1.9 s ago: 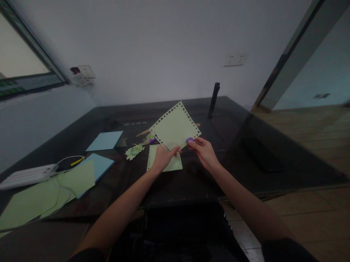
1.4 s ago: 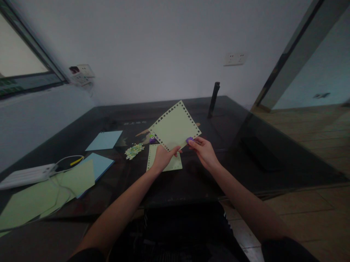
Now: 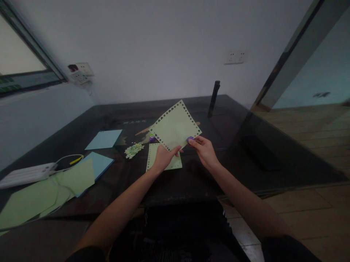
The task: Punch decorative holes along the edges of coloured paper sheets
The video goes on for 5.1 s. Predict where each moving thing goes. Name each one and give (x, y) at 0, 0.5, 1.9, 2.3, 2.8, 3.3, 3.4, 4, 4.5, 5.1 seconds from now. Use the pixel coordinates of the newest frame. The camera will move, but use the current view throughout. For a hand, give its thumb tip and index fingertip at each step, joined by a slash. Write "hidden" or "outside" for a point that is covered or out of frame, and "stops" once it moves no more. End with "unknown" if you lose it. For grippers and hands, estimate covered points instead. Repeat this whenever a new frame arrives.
light green paper sheet with punched edges: (176, 127) (175, 128) (169, 124) (169, 124) (170, 126) (173, 128) (178, 131) (192, 138) (210, 149) (209, 151)
small purple craft punch: (190, 139) (190, 140) (189, 143) (190, 146) (192, 143) (202, 131) (204, 132) (209, 132) (224, 144) (223, 148)
left hand: (181, 146)/(181, 152) (181, 147)/(181, 151) (174, 142)/(176, 148) (175, 142)/(176, 151) (176, 143)/(176, 149) (176, 145)/(176, 149) (178, 148)/(179, 151) (179, 141)/(175, 132) (197, 150)/(199, 146) (203, 160)/(202, 153)
right hand: (189, 141)/(190, 141) (188, 141)/(190, 141) (190, 138)/(187, 143) (188, 139)/(188, 146) (187, 143)/(188, 144) (203, 131)/(202, 131) (206, 129)/(203, 130) (211, 129)/(210, 131) (223, 142)/(223, 143) (221, 147)/(222, 147)

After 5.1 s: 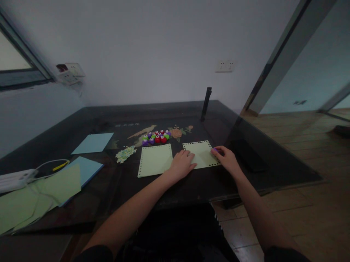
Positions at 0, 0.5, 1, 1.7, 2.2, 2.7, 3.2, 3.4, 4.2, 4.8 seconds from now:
small purple craft punch: (214, 151) (214, 150) (209, 134) (197, 132) stops
left hand: (195, 163)/(194, 156) (195, 165)/(194, 156) (197, 163)/(198, 157) (198, 168)/(201, 161) (191, 157)/(194, 152) (152, 153)/(152, 147) (152, 156)/(151, 146) (152, 156)/(151, 146) (150, 155)/(150, 148) (148, 142)/(146, 138)
right hand: (212, 150)/(213, 150) (212, 150)/(213, 150) (207, 135)/(207, 130) (195, 133)/(197, 131) (195, 129)/(195, 127) (168, 152)/(167, 144) (169, 153)/(166, 144) (168, 153)/(166, 144) (169, 153)/(168, 144) (169, 146)/(170, 146)

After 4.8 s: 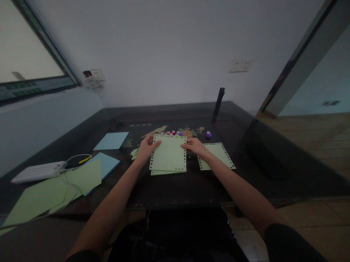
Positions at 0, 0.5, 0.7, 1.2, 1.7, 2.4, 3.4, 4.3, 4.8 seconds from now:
light green paper sheet with punched edges: (169, 153) (173, 139) (175, 138) (180, 136) (198, 130) (199, 128) (202, 126) (199, 125) (197, 126)
small green craft punch: hidden hidden hidden hidden hidden (157, 136) (154, 131) (186, 146) (188, 145)
right hand: (181, 146)/(181, 147) (184, 141)/(183, 142) (182, 146)/(182, 147) (186, 145)/(186, 146) (200, 143)/(199, 141) (201, 142)/(200, 140) (202, 140)/(201, 139) (195, 140)/(197, 142) (196, 142)/(198, 143)

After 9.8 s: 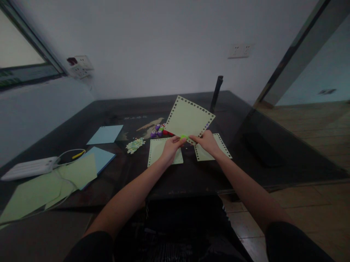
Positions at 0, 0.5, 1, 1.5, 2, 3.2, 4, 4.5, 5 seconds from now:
light green paper sheet with punched edges: (189, 119) (189, 119) (189, 119) (189, 119) (188, 121) (196, 115) (222, 103) (227, 110) (219, 114)
small green craft punch: (184, 137) (184, 137) (184, 137) (184, 137) (185, 137) (185, 145) (188, 134) (199, 125) (198, 127)
left hand: (187, 139)/(186, 139) (186, 139)/(186, 138) (187, 139)/(186, 138) (187, 139)/(186, 138) (187, 139)/(188, 138) (185, 151)/(190, 142) (191, 138)/(191, 133) (199, 129)/(199, 127) unknown
right hand: (190, 137)/(190, 138) (190, 137)/(190, 138) (190, 137)/(190, 138) (190, 137)/(190, 138) (191, 136)/(191, 137) (195, 132)/(196, 134) (217, 122)/(218, 123) (228, 124)/(228, 126) (224, 126)/(223, 125)

